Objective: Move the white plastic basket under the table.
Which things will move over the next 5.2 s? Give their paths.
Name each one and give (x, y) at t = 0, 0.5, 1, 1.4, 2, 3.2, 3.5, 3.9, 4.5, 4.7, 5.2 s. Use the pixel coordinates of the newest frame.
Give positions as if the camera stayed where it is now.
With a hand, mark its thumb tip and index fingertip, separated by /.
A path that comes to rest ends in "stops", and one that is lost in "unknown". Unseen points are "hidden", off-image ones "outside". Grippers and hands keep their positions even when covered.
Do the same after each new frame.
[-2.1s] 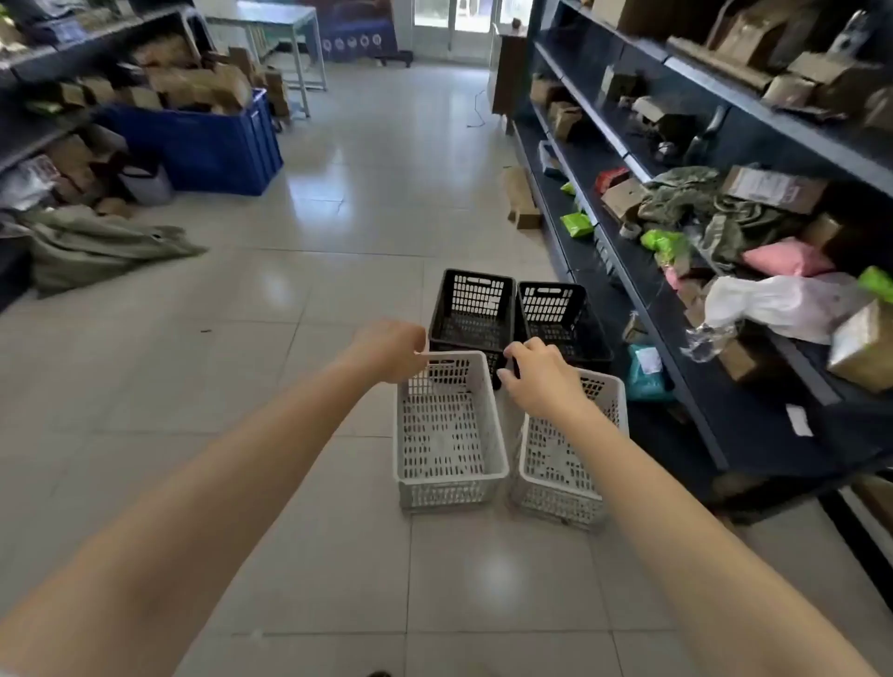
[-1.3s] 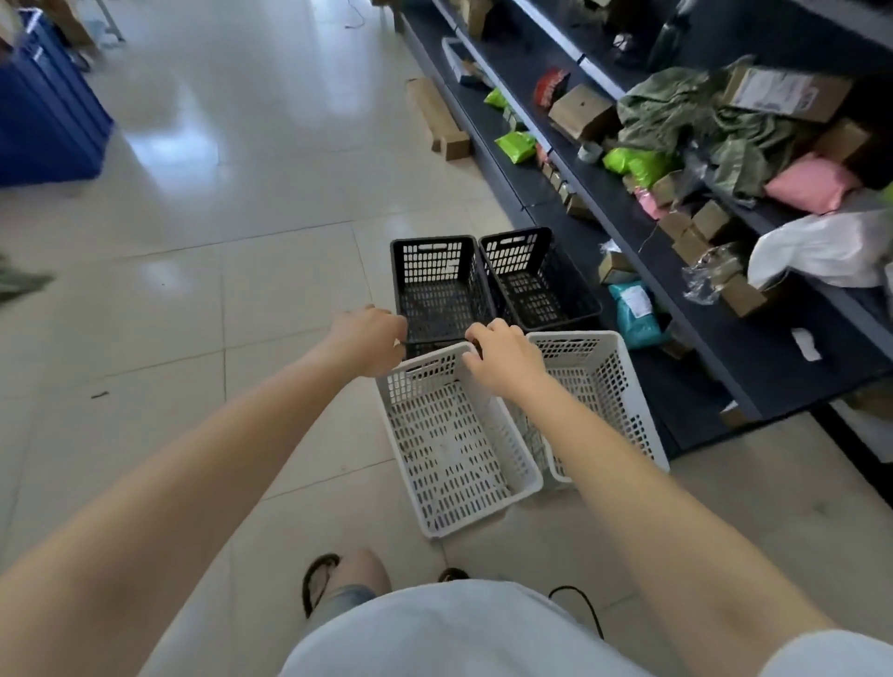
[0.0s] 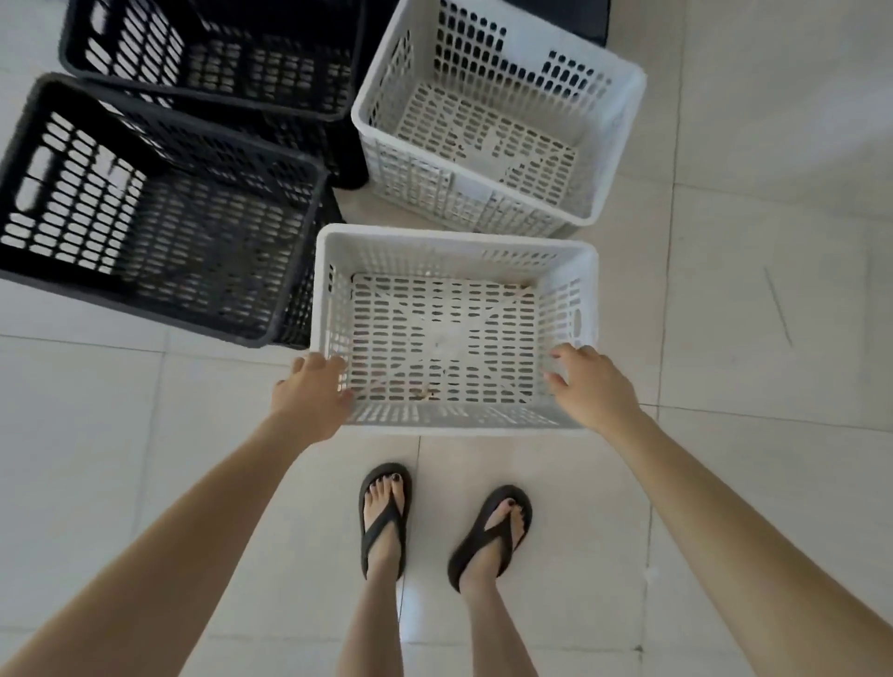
white plastic basket: (449, 331) (445, 332) (456, 363) (542, 365) (838, 173) outside outside outside stops
left hand: (350, 387)/(340, 360) (321, 349)/(326, 323) (311, 353)/(301, 327) (372, 320)/(338, 291) outside outside outside outside outside outside outside
right hand: (550, 369)/(552, 351) (563, 364)/(583, 321) (611, 393)/(620, 363) (794, 406)/(804, 357) outside outside outside outside outside outside outside

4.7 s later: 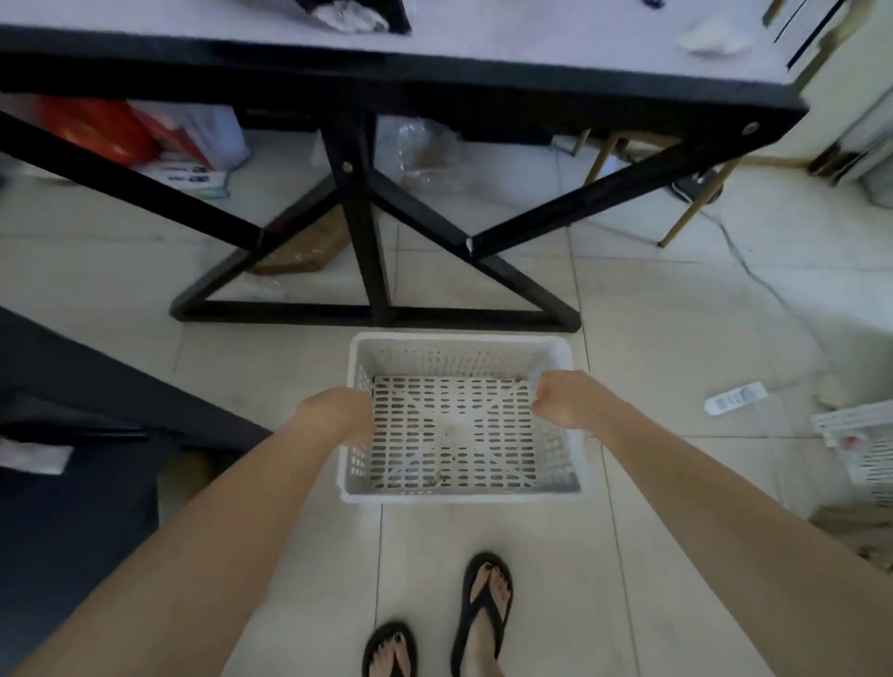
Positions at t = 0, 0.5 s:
left hand: (372, 423)/(367, 419) outside
right hand: (535, 402)/(537, 402) (433, 470)/(441, 423)

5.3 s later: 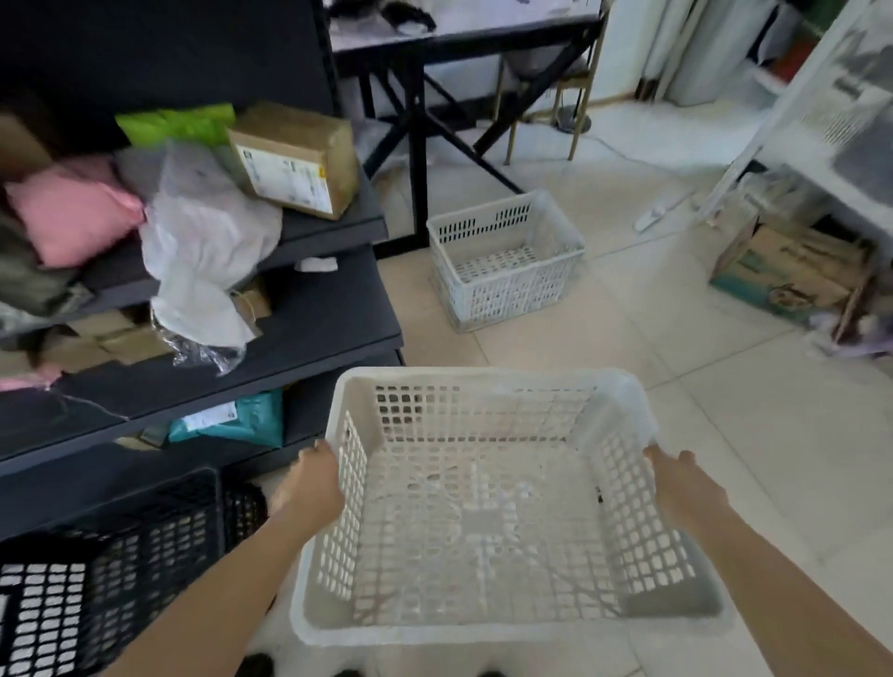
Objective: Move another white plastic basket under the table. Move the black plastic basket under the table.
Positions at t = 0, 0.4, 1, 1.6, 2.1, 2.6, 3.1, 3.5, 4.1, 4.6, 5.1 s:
white plastic basket: (495, 505) (563, 403) (565, 225) (528, 178) (509, 177) (510, 172) (515, 169) (516, 163) (533, 142) stops
left hand: (321, 490)/(318, 455) (395, 362)/(396, 351) (455, 202)/(453, 200) (452, 181)/(438, 179) (440, 184)/(426, 182) (442, 181)/(430, 178) (448, 181)/(437, 179) (455, 173)/(439, 177) (481, 110)/(473, 119) (532, 107)/(510, 122) (587, 285)/(554, 314)
right hand: (668, 479)/(648, 441) (739, 355)/(722, 334) (699, 172)/(687, 171) (621, 135)/(612, 139) (584, 141)/(578, 145) (585, 143)/(579, 146) (591, 145)/(583, 149) (587, 144)/(582, 146) (570, 85)/(564, 93) (553, 69)/(556, 70) (543, 183)/(518, 198)

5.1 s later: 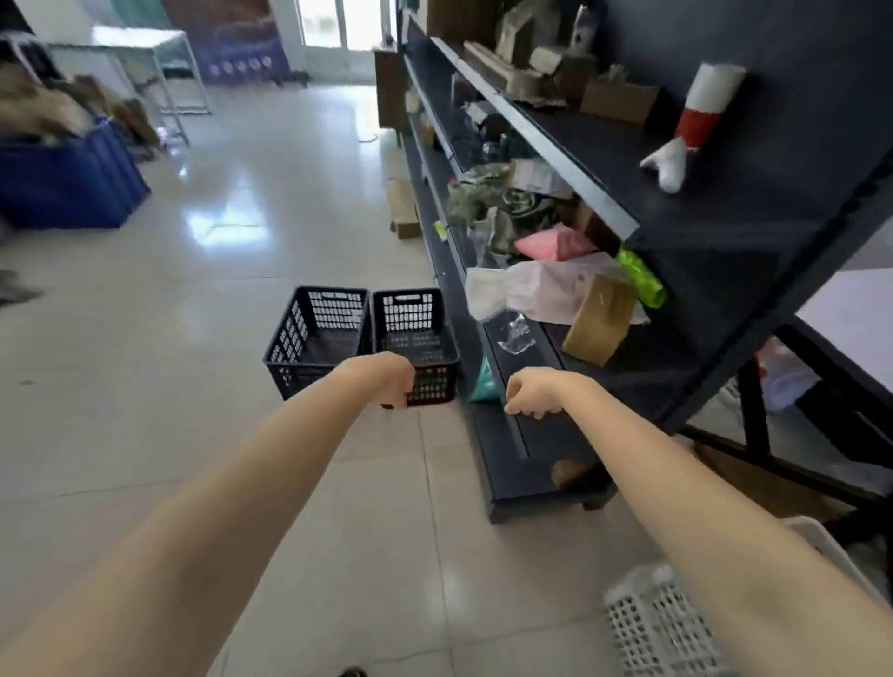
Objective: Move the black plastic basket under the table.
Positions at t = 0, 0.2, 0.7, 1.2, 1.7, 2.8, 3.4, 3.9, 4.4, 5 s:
black plastic basket: (321, 339) (321, 339) (321, 339) (321, 339) (321, 339) (321, 339) (321, 339) (321, 336) (307, 320) (282, 302)
left hand: (402, 400)/(397, 392) (287, 367)/(283, 363) (158, 276)/(158, 277) (122, 221)/(128, 223) (183, 192)/(195, 194) (298, 223)/(306, 230) (319, 287)/(336, 289) (323, 283)/(333, 287) (320, 261)/(331, 264) (317, 237)/(342, 233)
right hand: (506, 407)/(509, 404) (379, 354)/(389, 354) (258, 269)/(270, 270) (211, 226)/(223, 226) (221, 204)/(236, 205) (270, 262)/(284, 272) (289, 343)/(306, 351) (293, 353)/(306, 360) (274, 331)/(288, 338) (225, 306)/(236, 313)

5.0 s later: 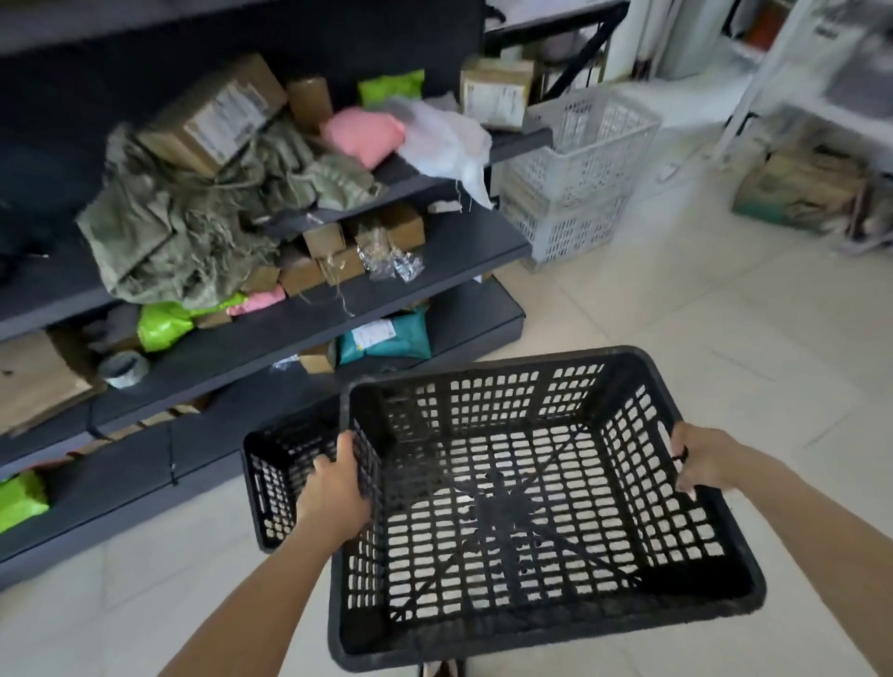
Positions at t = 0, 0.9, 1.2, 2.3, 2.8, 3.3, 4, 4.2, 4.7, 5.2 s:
black plastic basket: (523, 510) (711, 267) (738, 185) (656, 22) (621, 31) (617, 29) (618, 26) (619, 27) (619, 21) (624, 12)
left hand: (365, 492)/(347, 435) (592, 215)/(572, 183) (629, 158)/(607, 125) (584, 19)/(564, 5) (560, 31)/(539, 17) (551, 43)/(530, 26) stops
right hand: (681, 490)/(681, 452) (863, 210)/(872, 194) (872, 123)/(876, 111) outside outside outside outside (671, 1)/outside stops

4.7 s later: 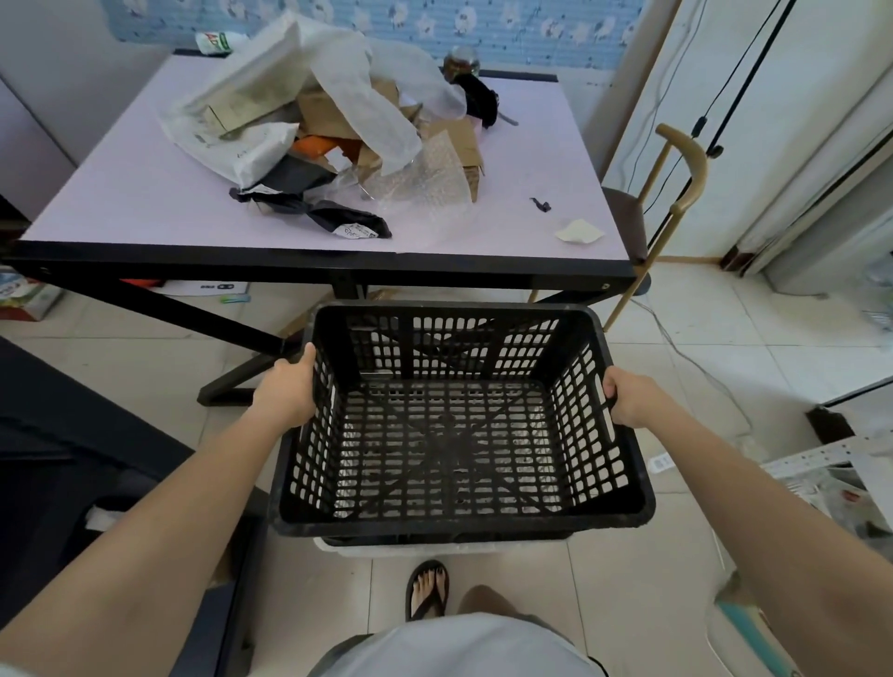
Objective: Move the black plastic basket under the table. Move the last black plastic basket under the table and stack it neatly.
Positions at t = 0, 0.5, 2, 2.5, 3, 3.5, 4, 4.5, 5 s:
black plastic basket: (455, 426) (457, 427) (446, 486) hidden hidden hidden hidden hidden hidden
left hand: (307, 400)/(308, 338) (305, 396)/(308, 337) outside unknown
right hand: (616, 410)/(610, 396) (617, 408)/(613, 397) outside/(176, 676) unknown

